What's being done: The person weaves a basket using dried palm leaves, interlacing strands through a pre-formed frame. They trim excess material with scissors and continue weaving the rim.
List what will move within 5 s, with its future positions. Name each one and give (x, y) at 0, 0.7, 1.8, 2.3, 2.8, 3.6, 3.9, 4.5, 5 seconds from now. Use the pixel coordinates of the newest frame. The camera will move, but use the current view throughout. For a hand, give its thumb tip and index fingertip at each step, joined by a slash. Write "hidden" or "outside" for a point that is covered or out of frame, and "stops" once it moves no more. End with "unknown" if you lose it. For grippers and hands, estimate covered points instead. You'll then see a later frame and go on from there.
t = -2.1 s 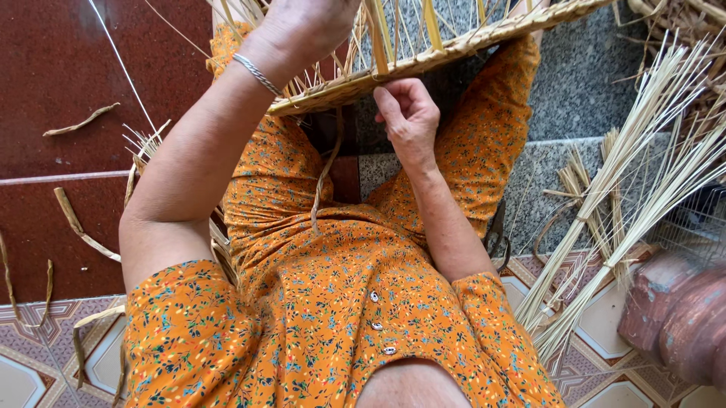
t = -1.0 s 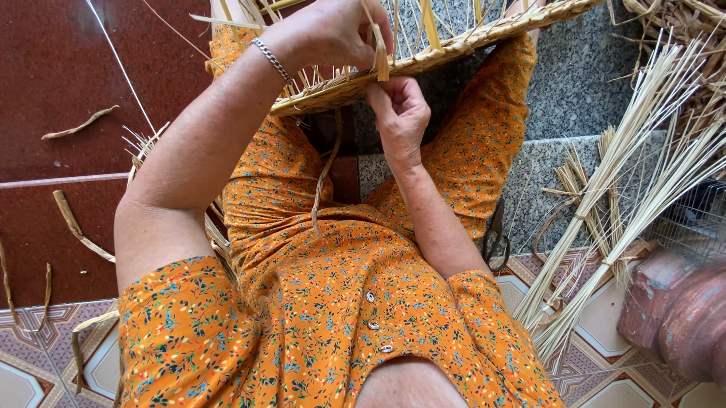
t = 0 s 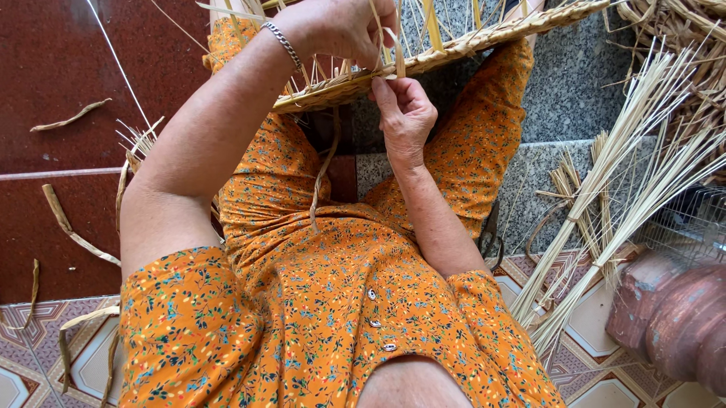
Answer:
dried palm leaf weaving strand: (394, 51) (365, 103) (401, 86) (389, 61) (377, 38) (378, 47) (379, 48) (381, 48) (381, 58)
left hand: (372, 65)/(385, 44) (359, 72)/(370, 62) (376, 64)/(379, 47) unknown
right hand: (379, 82)/(381, 87) (360, 145)/(362, 141) (393, 43)/(384, 54) (380, 81)/(379, 88) (368, 78)/(371, 89) (369, 81)/(371, 89) (369, 82)/(371, 90) (366, 81)/(377, 87) (366, 87)/(375, 86)

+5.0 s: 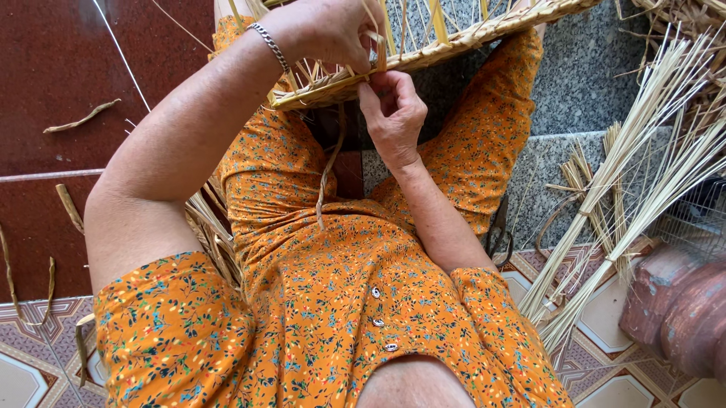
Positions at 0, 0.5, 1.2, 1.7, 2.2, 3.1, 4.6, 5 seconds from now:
dried palm leaf weaving strand: (380, 51) (364, 90) (372, 86) (361, 34) (356, 35) (368, 50) (370, 93) (362, 88)
left hand: (365, 69)/(365, 54) (372, 55)/(385, 44) (360, 73)/(360, 58) outside/(350, 9) (342, 5)/(335, 25) (355, 68)/(343, 57) (366, 61)/(366, 59) (350, 67)/(364, 52)
right hand: (365, 82)/(374, 80) (366, 125)/(367, 124) (373, 125)/(377, 129) (376, 79)/(380, 87) (365, 73)/(370, 84) (365, 75)/(366, 87) (367, 107)/(370, 105) (356, 104)/(362, 113)

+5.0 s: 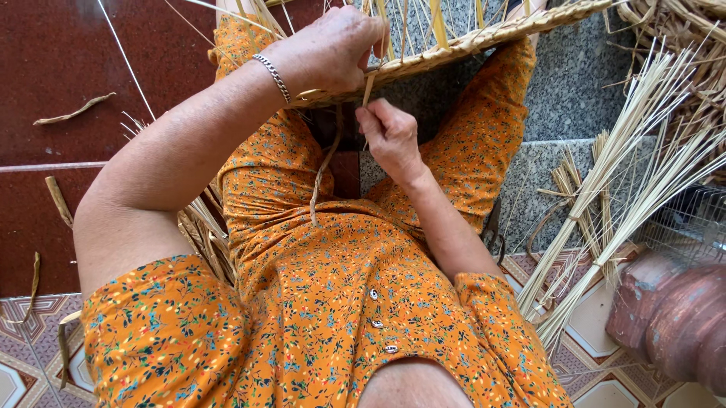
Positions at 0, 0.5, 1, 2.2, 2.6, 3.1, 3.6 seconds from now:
dried palm leaf weaving strand: (368, 91) (369, 60) (364, 52) (372, 65) (372, 66) (375, 71) (355, 99)
left hand: (356, 70)/(372, 56) (363, 34)/(362, 46) (347, 40)/(349, 42) (367, 73)/(368, 53) (363, 65)/(357, 57) (364, 74)/(373, 43) (359, 51)/(370, 52)
right hand: (361, 106)/(367, 116) (389, 78)/(383, 94) (372, 80)/(380, 88) (370, 83)/(379, 90) (370, 84)/(379, 90) (364, 89)/(369, 87) (356, 120)/(357, 125)

